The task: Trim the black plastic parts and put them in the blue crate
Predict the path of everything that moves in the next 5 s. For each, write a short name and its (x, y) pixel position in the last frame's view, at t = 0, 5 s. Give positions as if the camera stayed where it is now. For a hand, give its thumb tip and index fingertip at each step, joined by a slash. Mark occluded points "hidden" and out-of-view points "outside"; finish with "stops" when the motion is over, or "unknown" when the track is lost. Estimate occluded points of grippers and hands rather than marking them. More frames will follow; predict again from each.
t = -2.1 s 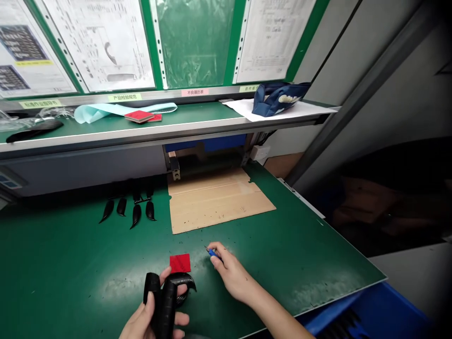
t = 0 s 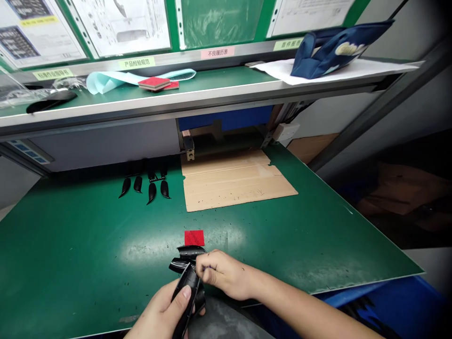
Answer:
right hand: (204, 278)/(203, 283) outside

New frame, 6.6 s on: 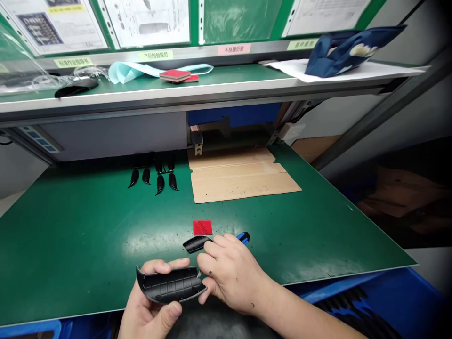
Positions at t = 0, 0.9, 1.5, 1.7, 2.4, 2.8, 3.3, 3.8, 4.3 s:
blue utility knife: (234, 243) (227, 237) (218, 238) (220, 243) (234, 244) (226, 252) (214, 263) (214, 260) hidden
bunch of curved black plastic parts: (169, 284) (167, 254) (181, 263) (173, 257) (180, 274) (180, 274) (183, 280) (178, 273) (178, 272)
curved black plastic part: (196, 244) (195, 249) (184, 266) (171, 262) (176, 282) (176, 281) (179, 288) (174, 280) (172, 280)
left hand: (178, 295)/(164, 268) (159, 249)/(166, 237) (184, 257)/(188, 239) (173, 261)/(170, 241) (187, 285)/(180, 261) (186, 284)/(179, 259) (200, 290)/(190, 270) (190, 281)/(179, 259) (184, 279)/(174, 259)
right hand: (196, 299)/(208, 271) (209, 245)/(205, 249) (202, 249)/(193, 245) (199, 280)/(194, 250) (201, 277)/(210, 272) (215, 293)/(208, 276) (203, 275)/(207, 277) (210, 282)/(207, 265) (205, 280)/(204, 277)

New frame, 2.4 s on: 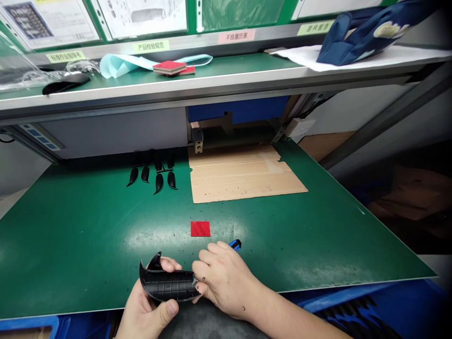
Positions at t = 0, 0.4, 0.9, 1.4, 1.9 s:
blue utility knife: (230, 250) (220, 259) (206, 272) (206, 268) hidden
left hand: (174, 297)/(170, 269) (173, 296)/(169, 266) (187, 303)/(180, 279) (178, 291)/(169, 266) (170, 290)/(164, 266)
right hand: (193, 284)/(204, 279) (203, 309)/(199, 284) (193, 284)/(198, 286) (200, 294)/(200, 272) (194, 293)/(195, 285)

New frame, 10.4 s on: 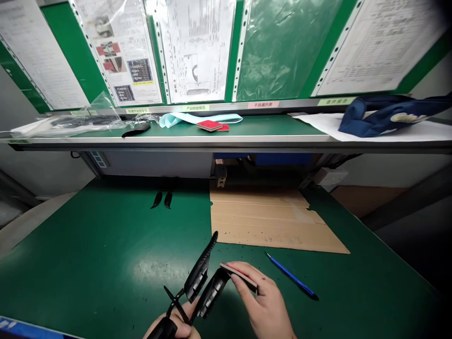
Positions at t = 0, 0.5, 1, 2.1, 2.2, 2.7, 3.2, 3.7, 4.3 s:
red sanding pad: (239, 275) (231, 297) (228, 286) (236, 290) (236, 283) hidden hidden hidden hidden
set of black plastic parts molded on a runner: hidden (197, 294) (195, 296) (190, 304) (184, 301) (204, 303) (194, 286) (204, 293) (196, 269)
right hand: (232, 274)/(222, 267) (221, 289)/(221, 298) (223, 284)/(213, 277) (240, 299)/(226, 280) (248, 295)/(234, 277) (221, 279)/(204, 265) (211, 291)/(206, 288) (232, 289)/(224, 291) (209, 270)/(206, 255)

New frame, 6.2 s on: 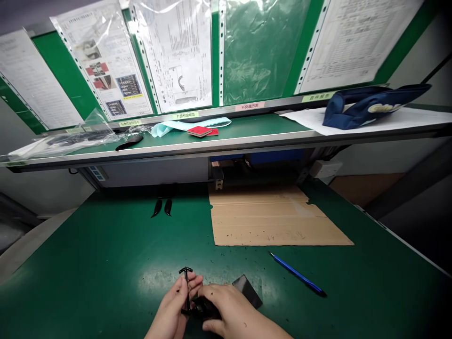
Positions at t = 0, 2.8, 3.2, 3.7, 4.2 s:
blue utility knife: (299, 275) (240, 281) (239, 305) (251, 302) (251, 300)
set of black plastic parts molded on a runner: (194, 301) (211, 319) (209, 329) stops
left hand: (185, 273)/(193, 274) (210, 320)/outside (212, 325)/outside (213, 330)/outside (216, 325)/outside
right hand: (203, 332)/(193, 304) (241, 283)/(231, 270) (232, 306)/(220, 293) (221, 338)/(218, 305) (219, 334)/(220, 309)

